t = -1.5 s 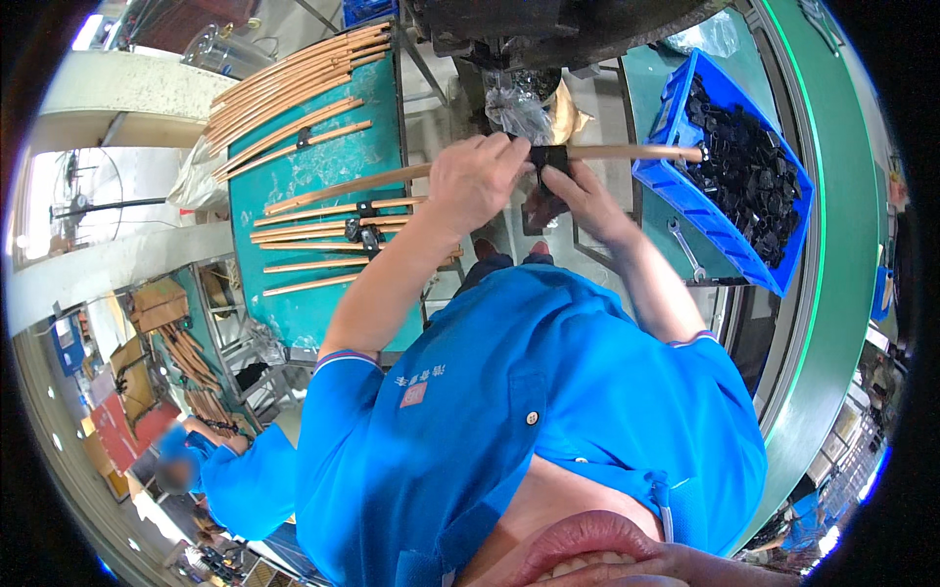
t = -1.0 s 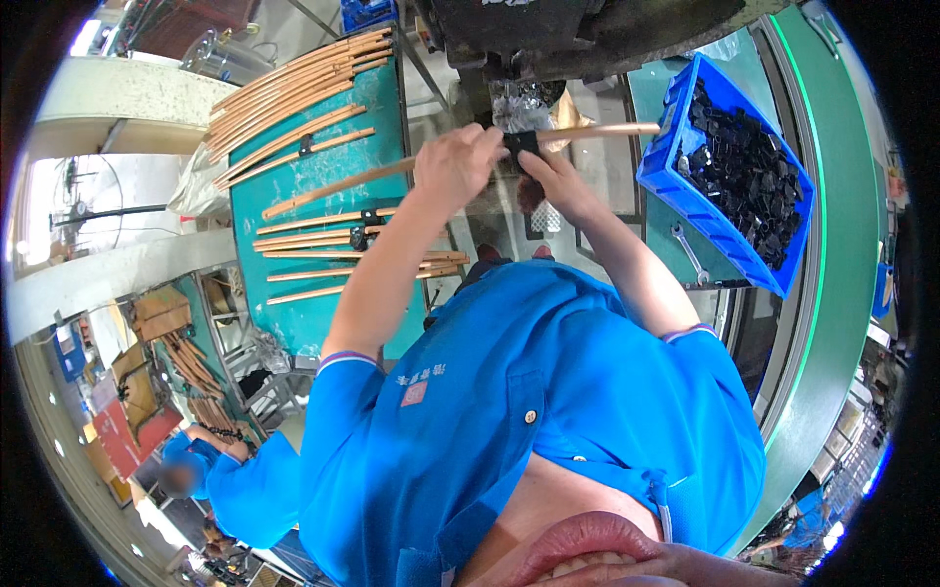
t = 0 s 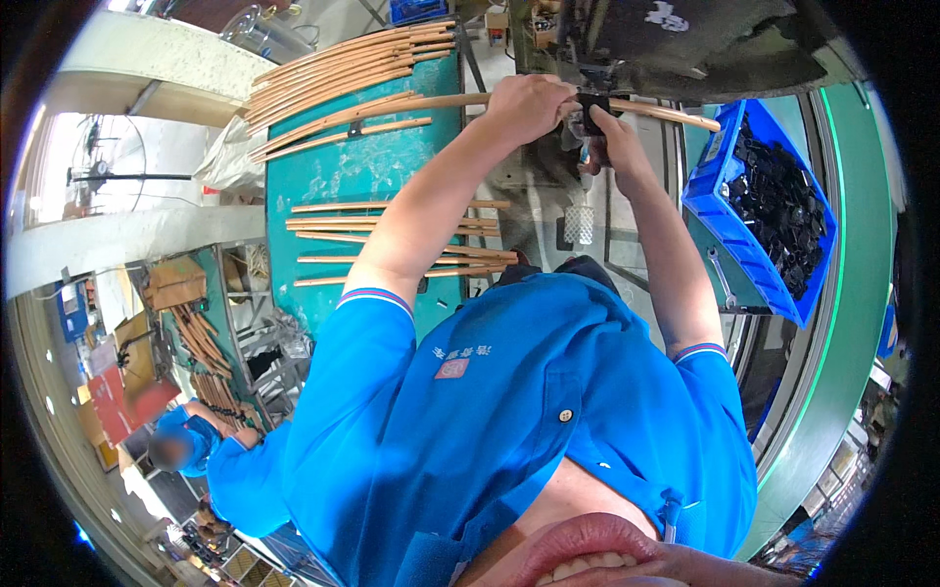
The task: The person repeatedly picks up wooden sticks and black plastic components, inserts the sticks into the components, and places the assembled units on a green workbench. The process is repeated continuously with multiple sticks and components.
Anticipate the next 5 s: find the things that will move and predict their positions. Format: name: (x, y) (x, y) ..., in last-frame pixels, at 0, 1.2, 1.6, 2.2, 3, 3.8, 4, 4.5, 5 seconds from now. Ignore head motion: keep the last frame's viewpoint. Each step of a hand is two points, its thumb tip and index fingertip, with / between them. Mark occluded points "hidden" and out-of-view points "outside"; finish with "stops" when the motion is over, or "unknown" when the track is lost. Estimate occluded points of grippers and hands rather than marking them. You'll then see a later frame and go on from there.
wooden stick with black clip: (529, 100) (472, 199) (444, 275) (402, 281) (395, 281) (396, 285) (380, 287) stops
wooden stick with black clip: (345, 135) (345, 135) (345, 135) (345, 135) (338, 144) (324, 177) (313, 223) (323, 373) (314, 370)
left hand: (572, 106)/(570, 94) (474, 200)/(473, 190) (432, 270)/(437, 261) (391, 279)/(394, 275) (395, 270)/(394, 265) (393, 276)/(389, 264) (385, 291)/(368, 274) (384, 393)/(338, 379) (393, 400)/(341, 388)
right hand: (593, 110)/(581, 129) (604, 95)/(602, 70) (615, 72)/(610, 68) (636, 115)/(629, 122) (409, 130)/(409, 127) (402, 182)/(415, 174) (399, 222)/(409, 212) (419, 380)/(419, 368) (433, 392)/(430, 380)

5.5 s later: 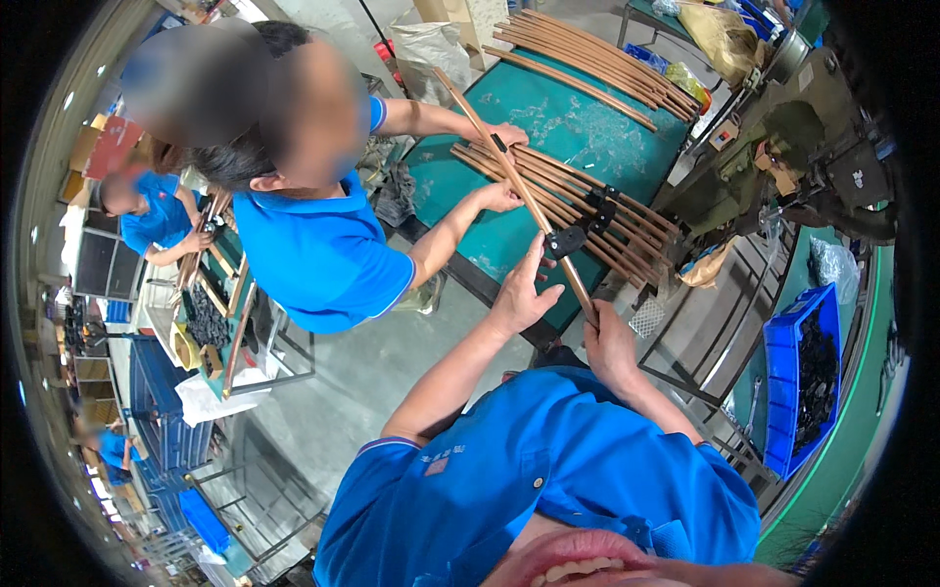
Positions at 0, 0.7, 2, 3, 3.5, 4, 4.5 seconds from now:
wooden stick with black clip: (526, 195) (506, 195) (489, 198) (555, 240) (696, 362) (801, 495) (854, 373)
left hand: (561, 289)/(540, 231) (542, 272)/(520, 223) (519, 268)/(497, 226) (574, 300)/(578, 282) (641, 480)/(667, 471) (676, 456)/(684, 449) (696, 415)/(690, 403)
right hand: (588, 323)/(593, 304) (567, 316)/(565, 304) (557, 323)/(556, 310) (601, 391)/(609, 375) (618, 464)/(619, 460) (745, 510)/(736, 509) (838, 420)/(836, 420)

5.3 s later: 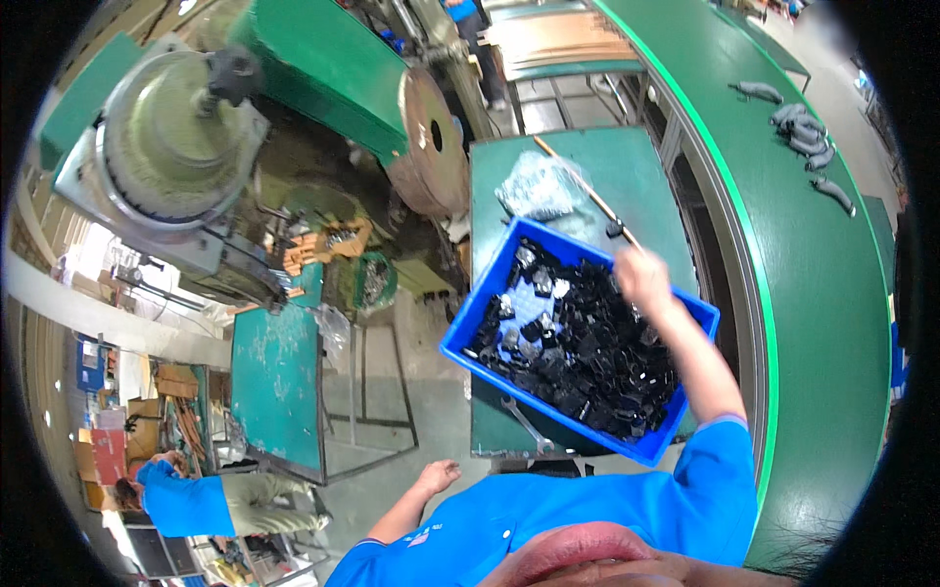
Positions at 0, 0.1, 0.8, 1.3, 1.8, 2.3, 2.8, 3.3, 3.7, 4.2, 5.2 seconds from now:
black plastic clip: hidden hidden hidden hidden hidden hidden hidden (388, 374) (399, 397) (413, 404) (375, 384)
pile of wooden sticks: (263, 271) (263, 271) (263, 271) (263, 271) (263, 271) (263, 271) (263, 271) (263, 271) (259, 267) (266, 265) (246, 299)
left hand: (461, 472)/(457, 464) (461, 460)/(458, 450) (360, 437)/(363, 427) (374, 433)/(377, 423) (427, 387)/(427, 364) (415, 392)/(423, 383) (368, 418)/(375, 413) (322, 348)/(319, 339) (295, 269)/(279, 257) (299, 249)/(291, 243) (295, 287)/(284, 276)
right hand: (623, 268)/(621, 258) (593, 337)/(601, 330) (584, 360)/(593, 353) (545, 334)/(558, 326) (592, 308)/(617, 309) (516, 373)/(520, 362) (576, 295)/(576, 288) (387, 384)/(389, 367) (392, 402)/(405, 397) (403, 409)/(420, 407) (366, 389)/(382, 382)

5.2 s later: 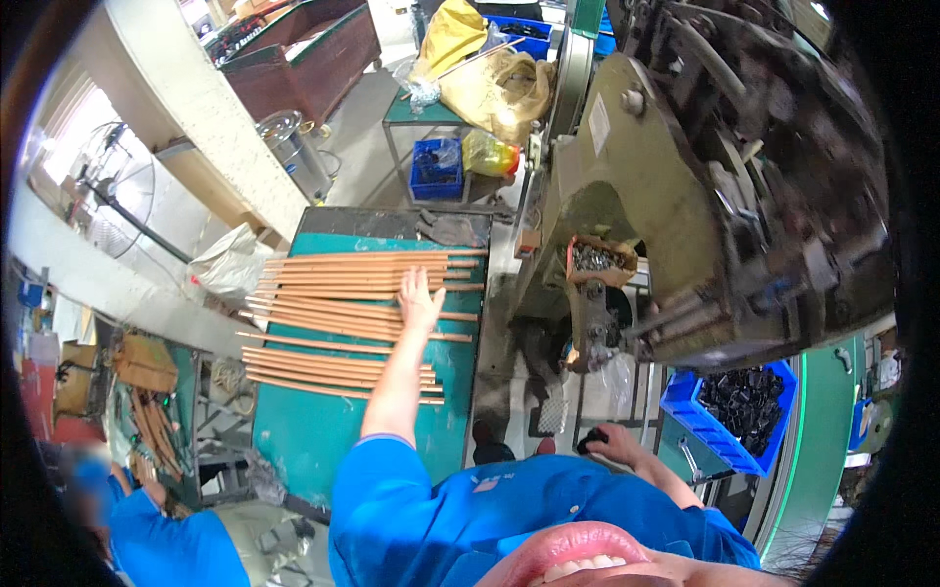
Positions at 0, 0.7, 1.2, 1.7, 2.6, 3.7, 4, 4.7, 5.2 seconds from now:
wooden stick: (345, 392) (345, 392) (345, 392) (345, 392) (345, 392) (354, 419) (415, 435) (527, 432) (491, 410)
black plastic clip: (592, 439) (626, 449) (590, 464) (600, 485) hidden hidden hidden (620, 316) (624, 353)
left hand: (442, 290)/(422, 268) (538, 463)/(534, 452) (460, 454)/(458, 445) (385, 464)/(361, 451) (443, 470)/(436, 458) (369, 428)/(370, 426) (436, 450)/(435, 440) (540, 453)/(543, 443) (526, 432)/(519, 420)
right hand: (586, 446)/(593, 436) (619, 428)/(614, 438) (578, 470)/(578, 462) (598, 471)/(595, 465) (602, 308)/(605, 292) (610, 312)/(616, 296) (608, 317)/(611, 297) (602, 318)/(608, 303) (609, 334)/(604, 325)

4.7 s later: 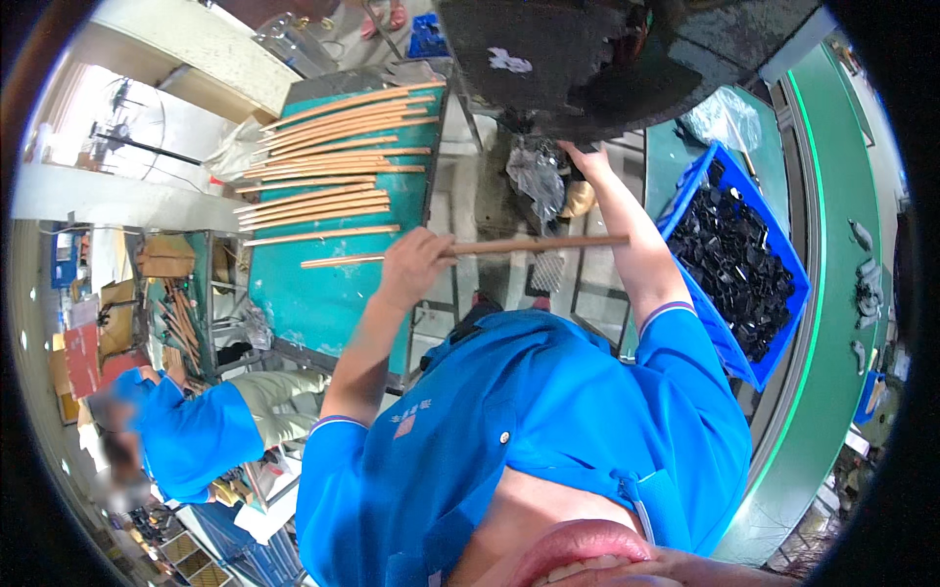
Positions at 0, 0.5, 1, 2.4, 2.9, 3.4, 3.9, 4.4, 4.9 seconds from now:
wooden stick: (463, 249) (428, 221) (371, 216) (504, 210) (511, 223) (464, 233) (412, 240) (430, 222) (443, 199)
black plastic clip: (583, 145) (569, 170) (569, 173) (633, 253) (634, 243) (656, 229) (633, 249) (643, 255) (589, 249)
left hand: (450, 257)/(448, 243) (434, 231)/(425, 216) (433, 225)/(427, 210) (485, 217)/(474, 205) (509, 233)/(495, 220) (529, 238)/(519, 225) (506, 245)/(489, 237) (489, 238)/(476, 222) (509, 235)/(486, 222)
right hand: (560, 144)/(570, 132) (545, 144)/(545, 140) (547, 138)/(548, 144) (641, 216)/(631, 206) (648, 205)/(647, 203) (670, 189)/(666, 183) (628, 214)/(623, 211) (663, 233)/(646, 233) (614, 220)/(600, 228)

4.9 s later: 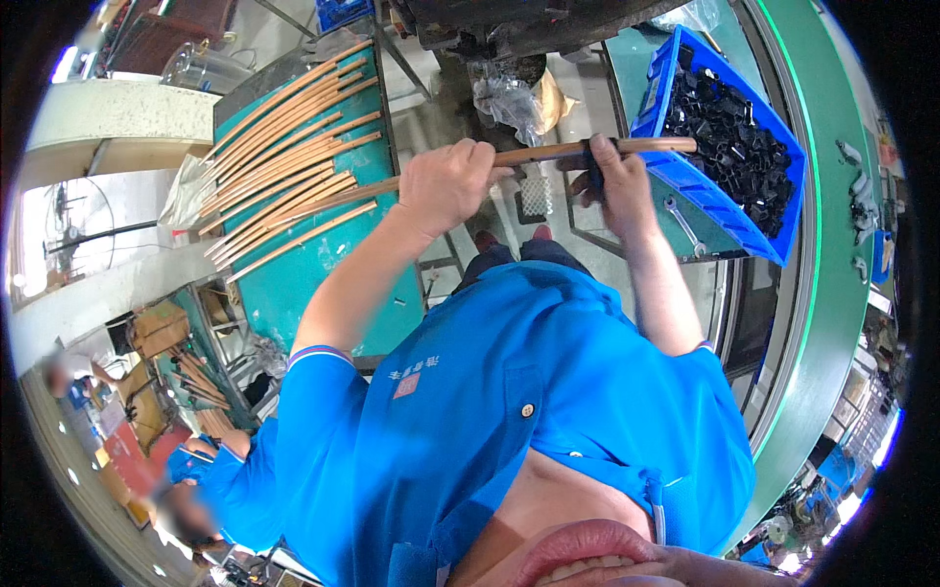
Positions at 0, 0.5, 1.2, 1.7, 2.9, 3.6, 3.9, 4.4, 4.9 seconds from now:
wooden stick: (463, 164) (491, 161) (492, 150) (437, 142) (437, 87) (399, 237) (358, 275) stops
black plastic clip: (593, 166) (622, 153) (565, 139) (501, 125) (491, 85) (426, 237) (373, 277) stops
wooden stick: (301, 241) (301, 241) (301, 241) (301, 241) (301, 241) (301, 241) (301, 241) (296, 233) (381, 193)
left hand: (504, 175)/(473, 169) (539, 164)/(542, 136) (547, 151)/(540, 132) (483, 132)/(476, 118) (451, 94)/(433, 84) (403, 238)/(399, 234) (357, 275)/(358, 264) (326, 219)/(325, 218) (398, 198)/(395, 191)
right hand: (613, 128)/(598, 140) (631, 131)/(611, 135) (563, 146)/(558, 164) (501, 133)/(504, 146) (526, 60)/(533, 49) (525, 60)/(517, 40) (543, 55)/(540, 45) (558, 46)/(548, 45) (495, 67)/(497, 75)

